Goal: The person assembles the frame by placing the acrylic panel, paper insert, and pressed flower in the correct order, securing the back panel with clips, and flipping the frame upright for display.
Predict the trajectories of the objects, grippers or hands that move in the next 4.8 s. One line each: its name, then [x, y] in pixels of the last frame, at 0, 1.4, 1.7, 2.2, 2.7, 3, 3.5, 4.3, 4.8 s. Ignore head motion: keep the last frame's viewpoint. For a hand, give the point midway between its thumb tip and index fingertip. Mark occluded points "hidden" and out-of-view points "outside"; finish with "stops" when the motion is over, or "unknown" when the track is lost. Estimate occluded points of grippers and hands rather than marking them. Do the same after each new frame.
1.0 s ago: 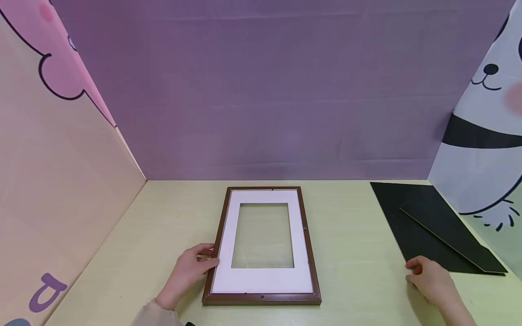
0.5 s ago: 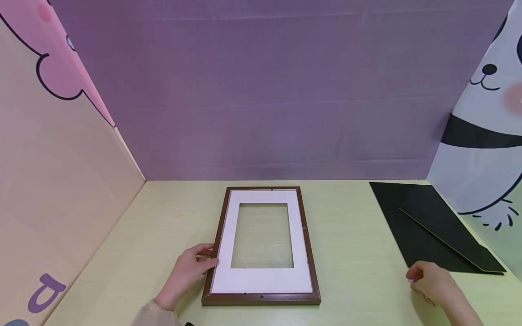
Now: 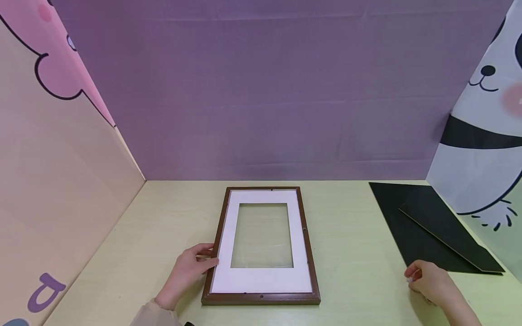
pale daisy with orange center: [409, 280] hidden hidden hidden [294, 250] [288, 252] stops
right hand: [395, 276] [389, 264] [364, 251] [317, 242] [288, 242] [281, 242] [277, 242] [314, 247] [342, 254]

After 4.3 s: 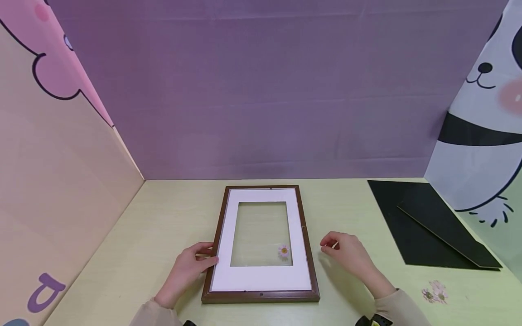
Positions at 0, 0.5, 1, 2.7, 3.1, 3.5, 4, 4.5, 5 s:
pale pink pressed blossom: [437, 287] [437, 287] hidden hidden hidden hidden hidden hidden [402, 271]
pressed flower with dark center: [428, 294] [428, 294] hidden hidden [414, 272] [385, 253] [370, 254] [392, 279] [392, 279]
right hand: [313, 245] [341, 252] [373, 257] unknown

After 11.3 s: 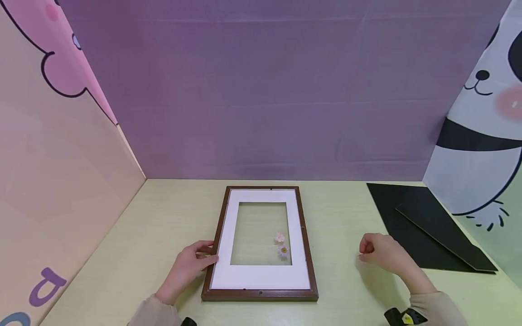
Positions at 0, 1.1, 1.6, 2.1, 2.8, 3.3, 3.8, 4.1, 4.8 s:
pressed flower with dark center: [360, 255] [297, 251] [279, 259] [272, 260] stops
right hand: [350, 254] [291, 245] [272, 251] [271, 248] [321, 258] [362, 268] [389, 277] [401, 286] [407, 292]

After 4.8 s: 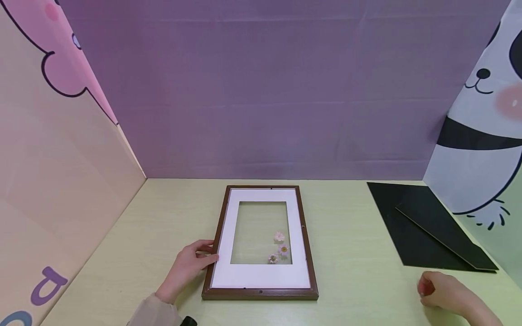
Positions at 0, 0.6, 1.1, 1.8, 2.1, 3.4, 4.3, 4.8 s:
small pink flower with brown center: [422, 296] [417, 293] [392, 278] [336, 249] [313, 246] [268, 248] stops
right hand: [406, 292] [403, 290] [383, 272] [328, 247] [306, 242] [261, 242] [262, 237] [292, 232]

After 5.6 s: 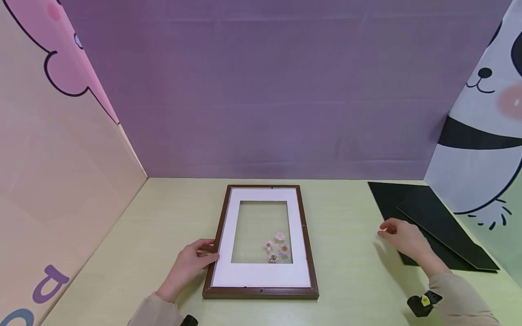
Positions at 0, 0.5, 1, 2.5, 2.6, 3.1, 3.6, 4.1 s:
black back panel with stand: [426, 225] [426, 225] [426, 225] [420, 229] [420, 229] [419, 229] [409, 228] [391, 228]
right hand: [369, 230] [409, 232] [432, 230] [425, 231] [424, 231] [424, 229] [415, 228] [398, 229]

